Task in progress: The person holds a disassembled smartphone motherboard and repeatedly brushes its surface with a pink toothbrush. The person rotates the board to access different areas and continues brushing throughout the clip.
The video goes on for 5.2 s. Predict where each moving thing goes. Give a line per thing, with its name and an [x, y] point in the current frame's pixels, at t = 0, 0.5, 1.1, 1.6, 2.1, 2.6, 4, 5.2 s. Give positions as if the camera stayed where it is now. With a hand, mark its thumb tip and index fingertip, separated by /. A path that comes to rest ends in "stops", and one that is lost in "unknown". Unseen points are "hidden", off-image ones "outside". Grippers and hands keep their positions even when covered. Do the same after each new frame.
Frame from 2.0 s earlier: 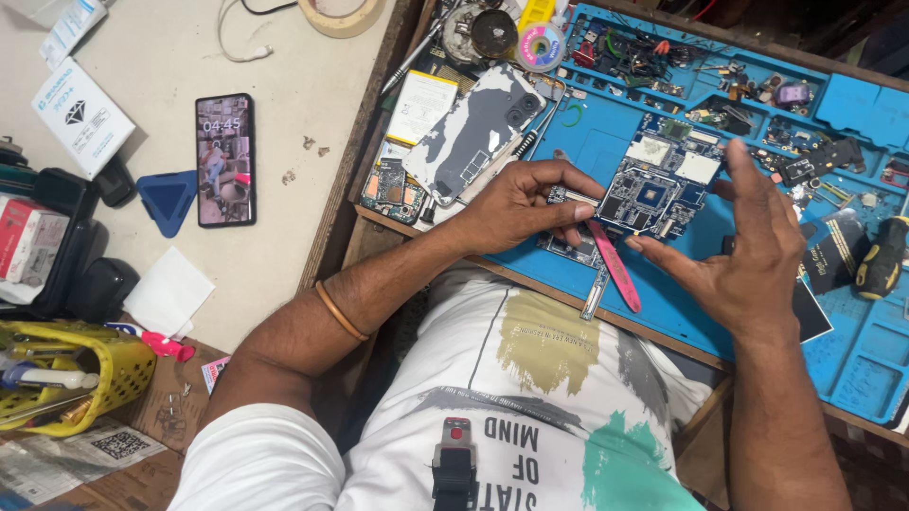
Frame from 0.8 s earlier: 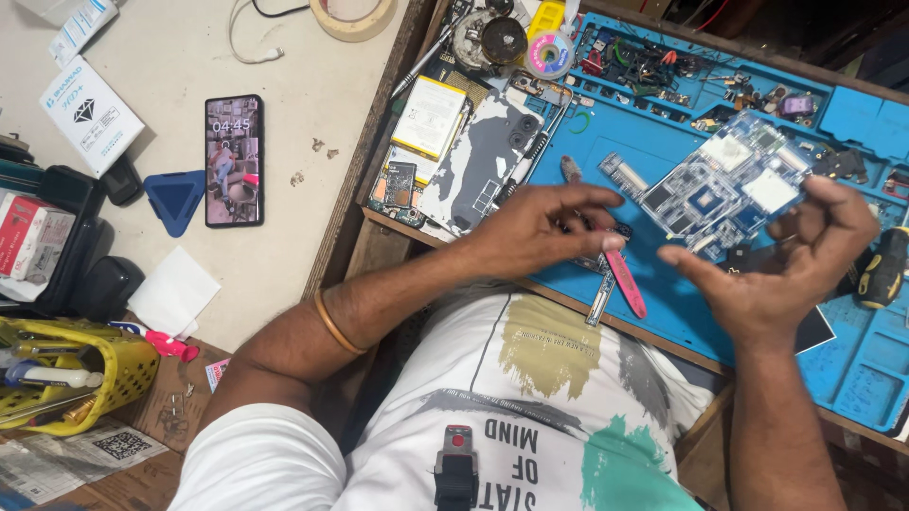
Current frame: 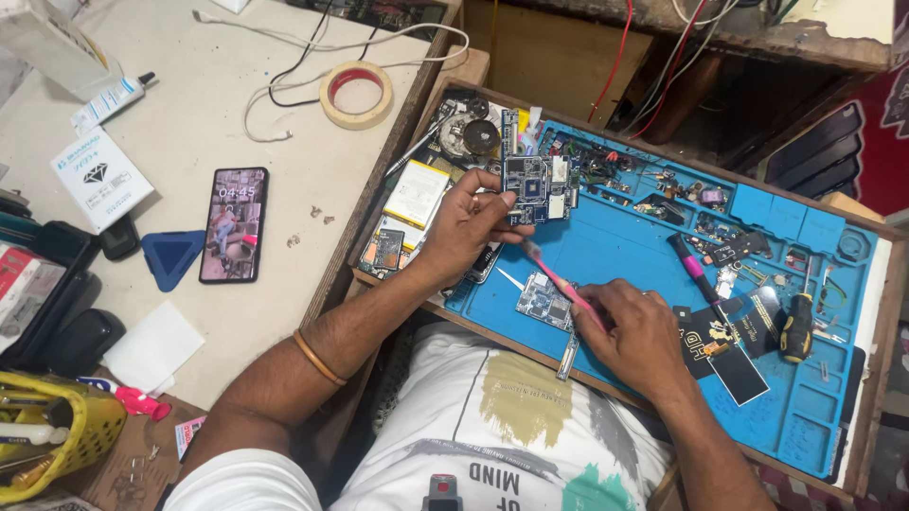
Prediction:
large blue motherboard with silver shields: [537, 186] [545, 186] [570, 211] [568, 209] [555, 192] [591, 233] [585, 249] [553, 194]
pink toothbrush: [564, 287] [664, 228] [592, 232] [608, 228] [600, 248] [638, 230] [623, 251] [586, 254]
left hand: [509, 197]/[507, 192] [517, 205]/[518, 166] [535, 230]/[546, 191] [533, 229]/[545, 189] [520, 213]/[529, 175] [547, 237]/[558, 202] [544, 240]/[559, 206] [516, 207]/[521, 182]
right hand: [576, 312]/[583, 295] [667, 264]/[680, 234] [617, 273]/[616, 241] [629, 269]/[631, 233] [620, 284]/[619, 249] [650, 266]/[653, 234] [633, 282]/[630, 252] [613, 292]/[609, 260]

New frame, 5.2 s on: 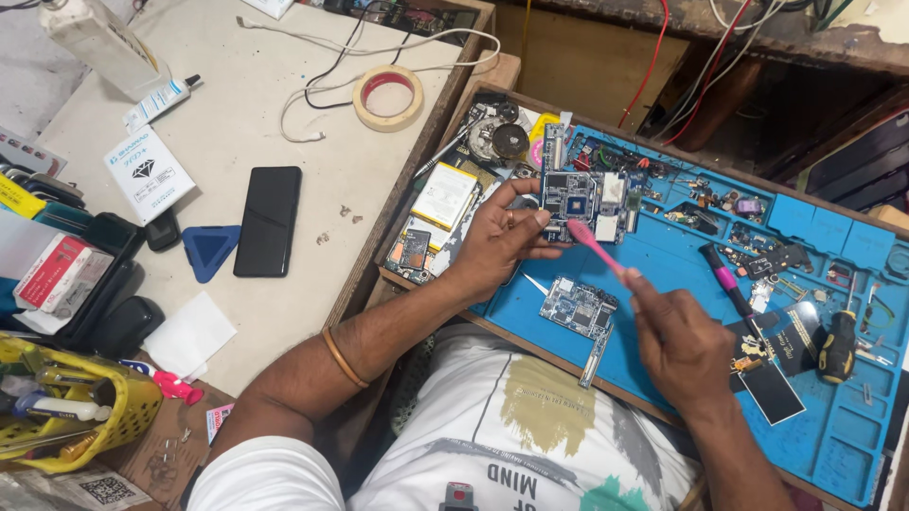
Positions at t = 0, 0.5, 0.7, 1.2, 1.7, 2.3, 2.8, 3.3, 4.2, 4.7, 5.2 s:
large blue motherboard with silver shields: [582, 204] [619, 262] [621, 257] [672, 301] [650, 312] [667, 306] [663, 302] [648, 303] [585, 198] [600, 215] [611, 231]
pink toothbrush: [615, 265] [669, 223] [670, 220] [724, 229] [693, 238] hidden hidden hidden [673, 234] [645, 242] [640, 238]
left hand: [544, 215]/[549, 191] [574, 269]/[580, 222] [577, 271]/[578, 231] [592, 329]/[607, 305] [571, 307]/[583, 263] [340, 189]/[313, 139] [290, 210]/[243, 146] [546, 313]/[547, 229] [548, 234]/[551, 223] [557, 248]/[565, 237] [566, 261]/[576, 251]
right hand: [638, 306]/[636, 273] [677, 283]/[675, 256] [680, 283]/[673, 266] [734, 274]/[711, 292] [704, 284]/[691, 304] [707, 302]/[693, 306] [697, 302]/[683, 302] [682, 288]/[666, 283] [681, 278]/[692, 249] [656, 285]/[653, 254] [657, 281]/[657, 249]

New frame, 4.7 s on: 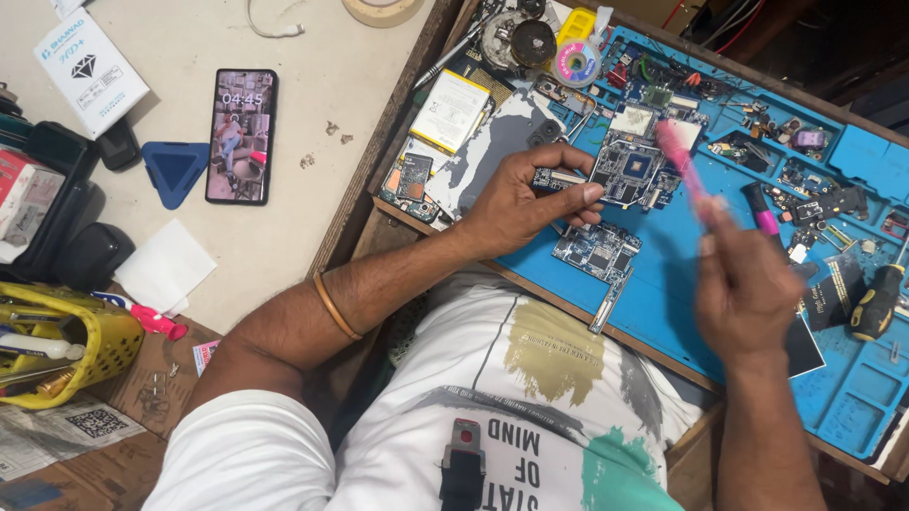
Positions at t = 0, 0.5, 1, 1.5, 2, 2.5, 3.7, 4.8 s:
large blue motherboard with silver shields: [646, 153] [658, 174] [642, 131] [631, 116] [621, 111] [584, 203] [600, 211] [568, 142]
pink toothbrush: [695, 187] [690, 183] [733, 186] [708, 193] [656, 231] [614, 228] [639, 208] [668, 203]
left hand: [589, 192]/[598, 178] [600, 209]/[611, 197] [583, 179]/[591, 160] [577, 166]/[582, 152] [564, 142]/[561, 130] [560, 138]/[597, 138] [596, 189]/[616, 134] [553, 121]/[564, 73]
right hand: [698, 237]/[704, 203] [701, 233]/[711, 199] [741, 233]/[757, 206] [713, 238]/[725, 211] [677, 263]/[679, 232] [637, 268]/[632, 234] [656, 257]/[663, 216] [687, 246]/[691, 206]

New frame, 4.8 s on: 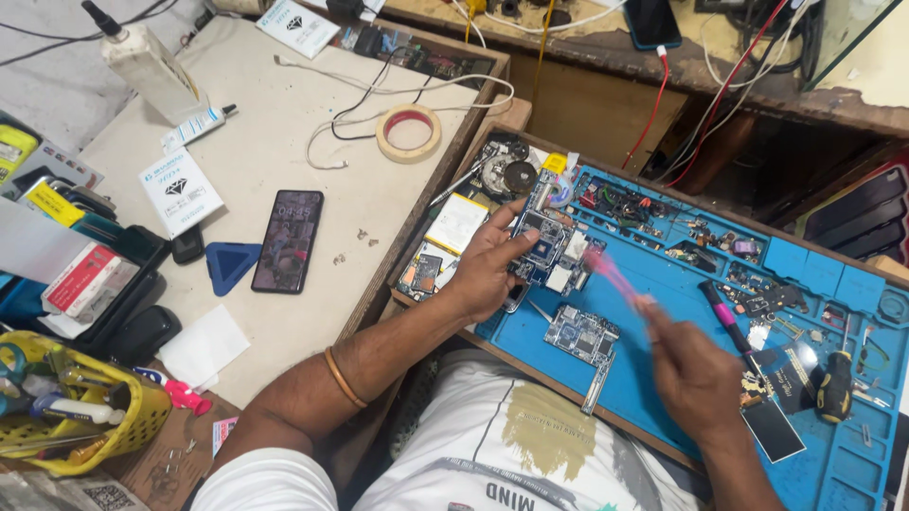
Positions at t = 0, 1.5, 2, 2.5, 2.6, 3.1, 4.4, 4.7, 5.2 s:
large blue motherboard with silver shields: [550, 248] [618, 314] [624, 312] [625, 310] [625, 311] [651, 291] [580, 272] [557, 240] [601, 279]
pink toothbrush: [632, 297] [652, 275] [661, 275] [661, 273] [661, 273] [683, 248] [634, 287] stops
right hand: [653, 333]/[649, 299] [659, 333]/[663, 362] [666, 334]/[667, 363] [669, 333]/[657, 355] [666, 332]/[655, 354] [692, 321]/[672, 331] [643, 331]/[648, 294] [640, 336]/[641, 298] [648, 332]/[653, 295]

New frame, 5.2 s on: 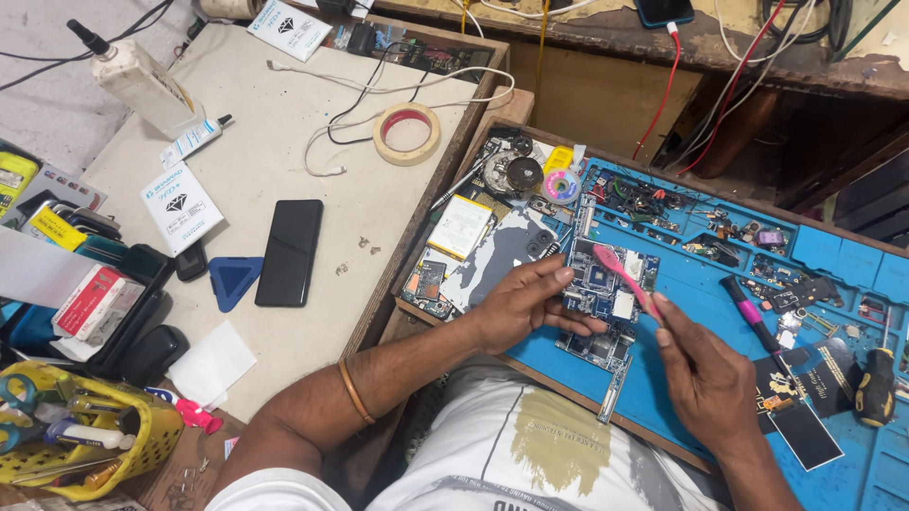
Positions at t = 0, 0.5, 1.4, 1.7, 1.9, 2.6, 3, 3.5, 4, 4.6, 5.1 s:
large blue motherboard with silver shields: [606, 282] [592, 332] [588, 368] [575, 352] [563, 304] [557, 303] [560, 309] [544, 282] [568, 309] [520, 255] [525, 263]
pink toothbrush: [639, 294] [725, 265] [667, 275] [668, 281] [661, 290] [629, 296] [627, 298] [583, 336] [588, 325] [566, 339] [584, 334]
left hand: [566, 273]/[597, 269] [580, 295]/[596, 294] [558, 344]/[634, 330] [565, 333]/[635, 300] [548, 286]/[610, 260] [521, 287]/[601, 242] [524, 293]/[597, 241] [508, 267]/[576, 228] [531, 291]/[582, 246] [485, 231]/[541, 196] [498, 206]/[571, 213]
right hand: [660, 335]/[663, 296] [705, 326]/[706, 296] [671, 341]/[659, 343] [667, 338]/[677, 302] [669, 338]/[681, 296] [642, 341]/[645, 301] [637, 346]/[643, 306] [606, 378]/[604, 336] [608, 372]/[608, 332] [601, 383]/[592, 343] [613, 377]/[606, 336]

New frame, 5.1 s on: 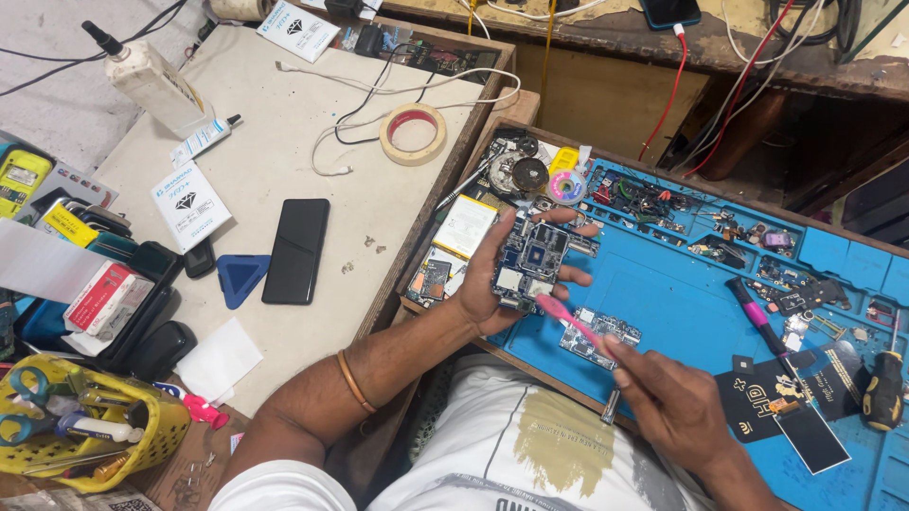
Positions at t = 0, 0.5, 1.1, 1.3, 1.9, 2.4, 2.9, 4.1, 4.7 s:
large blue motherboard with silver shields: [530, 261] [563, 300] [570, 307] [599, 338] [604, 344] [595, 351] [562, 306] [602, 286] [626, 268]
pink toothbrush: [589, 334] [601, 311] [674, 276] [665, 277] [630, 292] [634, 290] [669, 268] [714, 261] [725, 263]
left hand: [504, 204]/[576, 212] [538, 237]/[609, 252] [564, 266]/[610, 246] [604, 339]/[622, 265] [615, 375]/[638, 292] [614, 354]/[639, 295] [547, 241]/[612, 260] [551, 241]/[615, 261] [558, 250]/[598, 259]
right hand: [618, 376]/[611, 336] [620, 353]/[620, 312] [655, 335]/[653, 305] [632, 357]/[641, 318] [620, 373]/[621, 348] [623, 368]/[624, 336] [645, 338]/[652, 308] [667, 324]/[689, 301] [679, 321]/[704, 316]

